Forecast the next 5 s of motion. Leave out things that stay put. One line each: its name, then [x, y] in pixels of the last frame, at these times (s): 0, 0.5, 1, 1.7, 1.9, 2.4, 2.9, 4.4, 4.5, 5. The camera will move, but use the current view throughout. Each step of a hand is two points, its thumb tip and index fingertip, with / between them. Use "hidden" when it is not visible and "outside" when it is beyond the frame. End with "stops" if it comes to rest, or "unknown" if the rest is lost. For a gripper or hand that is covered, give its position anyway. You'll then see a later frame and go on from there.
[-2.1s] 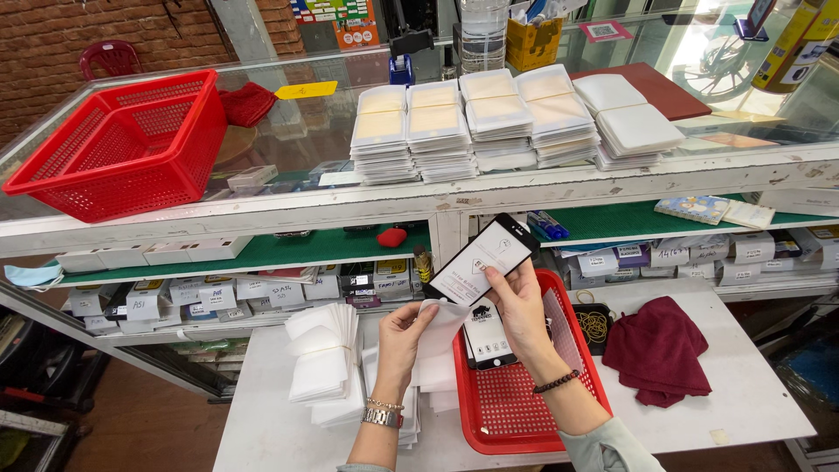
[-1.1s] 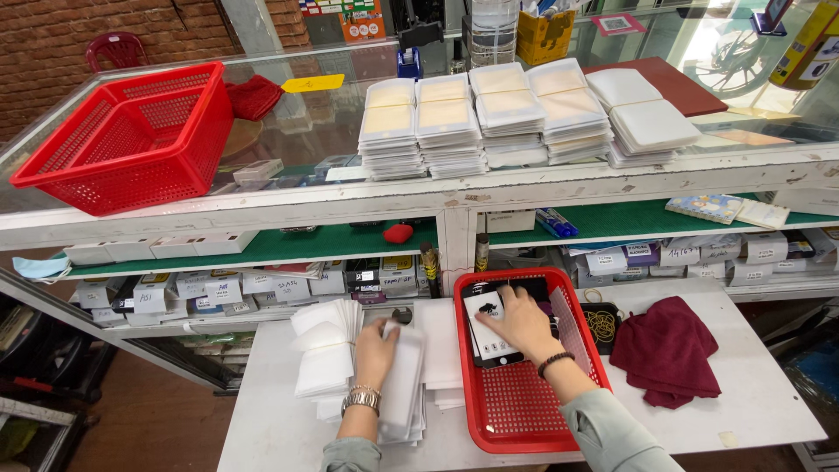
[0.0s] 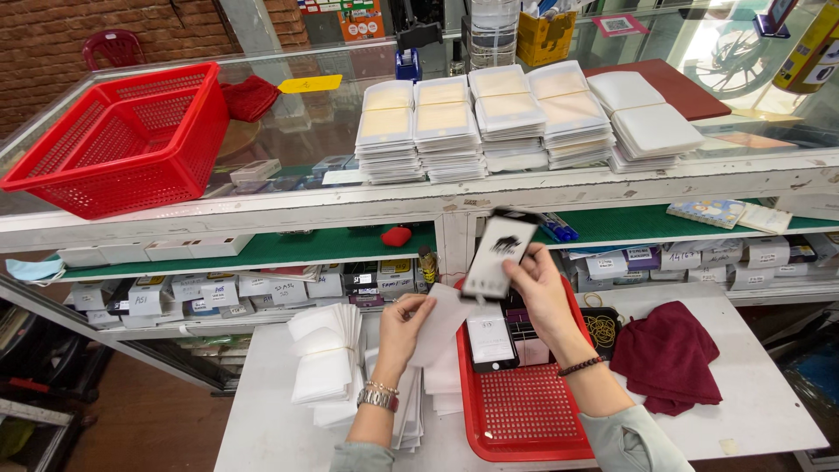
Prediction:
black-framed screen protector with rhino logo: [499, 257] [490, 255] [448, 321] hidden hidden hidden hidden hidden hidden hidden
translucent white sleeve: [440, 324] [440, 326] [444, 343] hidden hidden hidden hidden hidden hidden hidden
black-framed screen protector with white label: [490, 337] [490, 337] [490, 337] [491, 330] [497, 329] [512, 258] [497, 240] [391, 389] [385, 387] hidden
translucent white sleeve: hidden hidden hidden hidden hidden [436, 306] [457, 317] [392, 391] [385, 389] hidden
left hand: [434, 300]/[435, 298] [430, 310]/[434, 303] [425, 308]/[431, 303] [442, 322]/[421, 320] [442, 321]/[420, 314] [430, 291]/[435, 303] [446, 316]/[448, 311] [382, 340]/[379, 319] [395, 332]/[389, 314] [441, 315]/[421, 310]
right hand: [507, 262]/[511, 249] [499, 264]/[500, 240] [462, 275]/[452, 260] [482, 336]/[509, 296] [487, 329]/[516, 300] [513, 262]/[519, 249] [503, 247]/[503, 228] [470, 337]/[507, 296] [470, 340]/[506, 296] [490, 329]/[510, 300]

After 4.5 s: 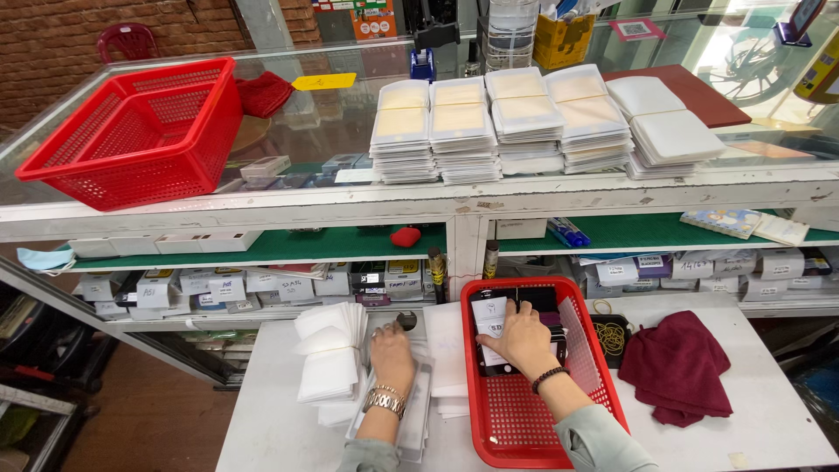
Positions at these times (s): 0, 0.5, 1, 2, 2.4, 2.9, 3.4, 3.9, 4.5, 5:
black-framed 5D screen protector: [493, 332] [504, 329] [514, 325] [564, 283] [565, 296] [542, 270] [502, 261] [469, 299] hidden hidden
translucent white sleeve: hidden hidden [433, 313] [569, 333] [581, 353] stops
translucent white sleeve: hidden hidden hidden hidden hidden [440, 321] [450, 320] [456, 348] hidden hidden
left hand: [401, 333]/[396, 314] [447, 317]/[427, 311] [421, 288]/[414, 291] [448, 314]/[426, 306] [443, 312]/[428, 310] [435, 293]/[435, 297] [456, 316]/[450, 319] [453, 312]/[459, 313] [404, 345]/[381, 330] [402, 380]/[376, 343]
right hand: [476, 342]/[514, 300] [496, 332]/[517, 304] [505, 324]/[518, 310] [573, 303]/[581, 304] [573, 310]/[581, 313] [541, 273]/[546, 259] [505, 264]/[505, 249] [495, 257]/[494, 234] [400, 373]/[433, 318] [404, 397]/[432, 383]

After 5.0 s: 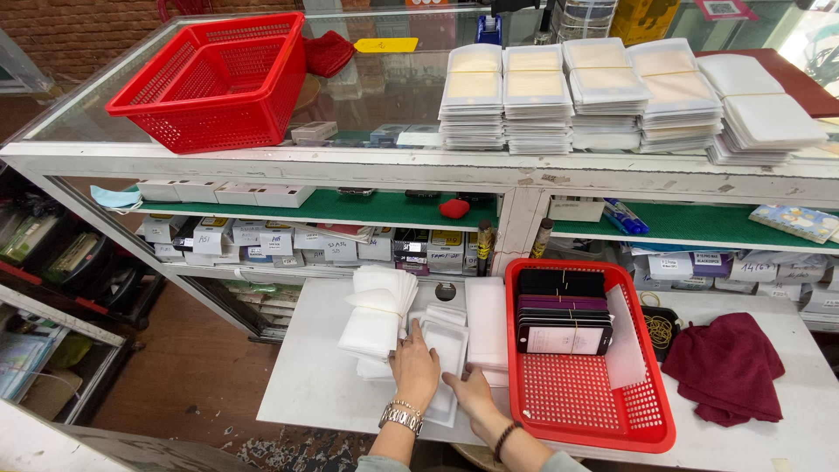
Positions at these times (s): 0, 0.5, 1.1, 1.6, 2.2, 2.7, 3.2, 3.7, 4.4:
stack of sleeved screen protectors: [438, 364] [431, 357] [440, 331] [432, 322] [422, 324] [428, 326] [475, 279] [556, 270] [548, 286]
left hand: [434, 348]/[412, 310] [425, 339]/[411, 314] [444, 315]/[427, 294] [442, 337]/[419, 301] [439, 332]/[407, 297] [445, 341]/[398, 303] [474, 292]/[451, 261] [564, 291]/[539, 250] [555, 301]/[539, 279]
right hand: [435, 364]/[462, 355] [424, 356]/[444, 350] [441, 350]/[450, 313] [443, 319]/[447, 286] [429, 313]/[433, 280] [465, 301]/[448, 300] [484, 296]/[494, 256] [557, 296]/[572, 263] [620, 326]/[616, 312]

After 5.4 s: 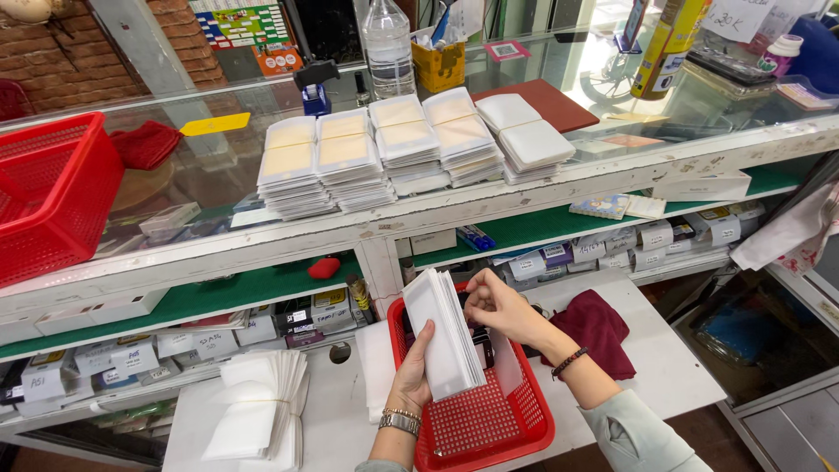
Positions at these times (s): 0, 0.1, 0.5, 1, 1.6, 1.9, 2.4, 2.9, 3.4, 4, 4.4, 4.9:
stack of sleeved screen protectors: [443, 334] [438, 332] [413, 334] [415, 352] [442, 293] [339, 282] [244, 180] [247, 189] stops
yellow rubber band: [465, 294] [458, 292] [457, 294] [419, 339] [442, 288] [338, 279] [240, 171] [246, 180] stops
bundle of black-framed screen protectors: [454, 364] [454, 364] [454, 364] [454, 364] [454, 364] [454, 364] [454, 364] [454, 364] [448, 361] [455, 358] [447, 355] [433, 370]
left hand: [432, 319]/[456, 316] [427, 317]/[447, 313] [408, 320]/[421, 316] [429, 337]/[434, 331] [439, 291]/[425, 280] [339, 299]/[317, 285] [238, 181]/[226, 182] [290, 276]/[253, 264] [432, 343]/[433, 324] [456, 381]/[448, 360] [461, 353]/[472, 351] [447, 371]/[456, 370]
right hand: [467, 311]/[468, 292] [464, 314]/[461, 294] [493, 267]/[467, 273] [430, 327]/[427, 333] [454, 298]/[460, 270] [356, 295]/[365, 248] [305, 273]/[295, 278] [361, 274]/[355, 279] [465, 348]/[460, 331] [470, 373]/[458, 356] [466, 331]/[460, 306] [446, 356]/[450, 354]

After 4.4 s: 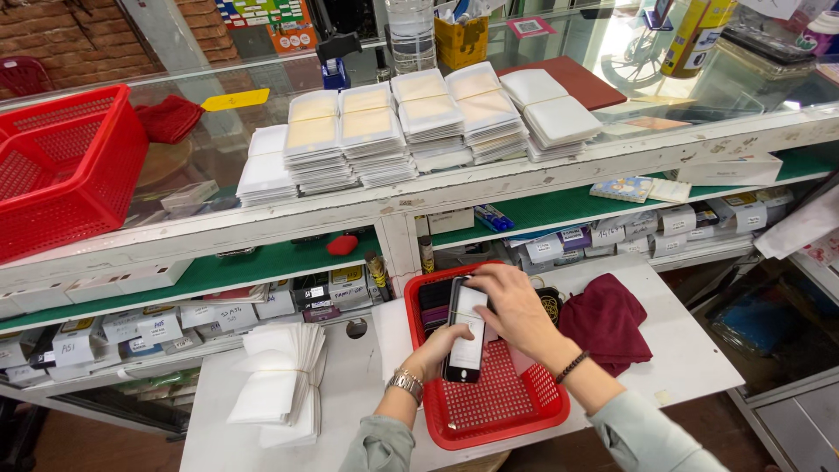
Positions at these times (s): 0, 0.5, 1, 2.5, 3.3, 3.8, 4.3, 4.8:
bundle of black-framed screen protectors: [465, 330] [450, 345] [440, 351] [428, 318] [433, 392] stops
yellow rubber band: [467, 319] [456, 336] [535, 286] hidden hidden hidden hidden hidden
black-framed 5D screen protector: hidden hidden [440, 354] [438, 318] [449, 355] [465, 348] [444, 312] [422, 299]
translucent white sleeve: hidden hidden hidden hidden hidden [396, 343] [383, 332] [392, 320]
left hand: [475, 332]/[486, 331] [461, 350]/[470, 349] [440, 344]/[463, 342] [437, 329]/[428, 314] [413, 331]/[401, 313] [399, 340]/[379, 341] [371, 333]/[366, 329] [383, 309]/[386, 309]
right hand: [482, 311]/[477, 285] [460, 336]/[464, 334] [526, 290]/[529, 290] [439, 313]/[457, 286] [442, 350]/[452, 336] [461, 342]/[478, 334] [447, 314]/[445, 297] [428, 292]/[425, 285]

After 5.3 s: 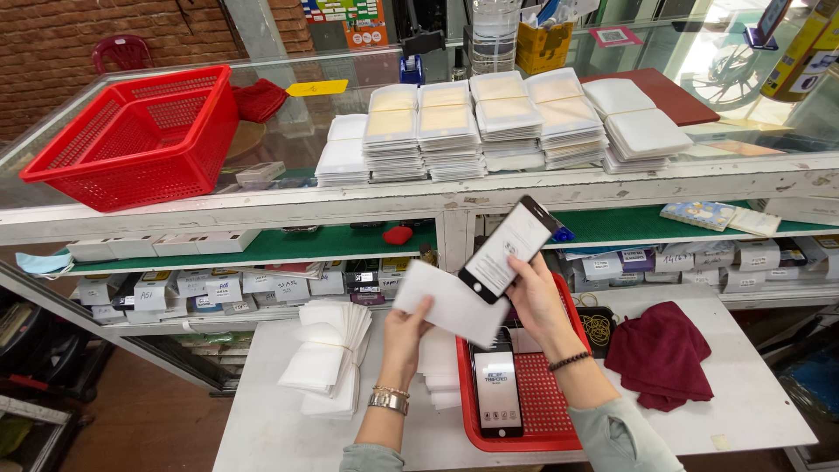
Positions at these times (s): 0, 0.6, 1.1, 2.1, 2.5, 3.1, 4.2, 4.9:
black-framed 5D screen protector: [509, 249] [487, 291] [508, 260] [390, 393] stops
translucent white sleeve: [450, 303] [453, 357] [461, 346] [390, 395] stops
black-framed screen protector with rhino logo: [497, 392] [497, 392] [497, 392] [497, 392] [503, 387] [474, 326] [496, 334] [519, 254]
translucent white sleeve: hidden hidden hidden hidden hidden [434, 319] [429, 313] [458, 346]
left hand: [430, 298]/[431, 292] [465, 317]/[464, 317] [461, 315]/[464, 319] [388, 343]/[383, 328] [441, 347]/[417, 339] [428, 308]/[430, 286] [406, 306]/[386, 296] [465, 322]/[464, 323]
right hand: [512, 257]/[507, 244] [493, 278]/[490, 271] [517, 267]/[519, 247] [485, 357]/[517, 357] [501, 356]/[510, 357] [467, 306]/[467, 301] [496, 298]/[489, 291] [549, 242]/[550, 230]

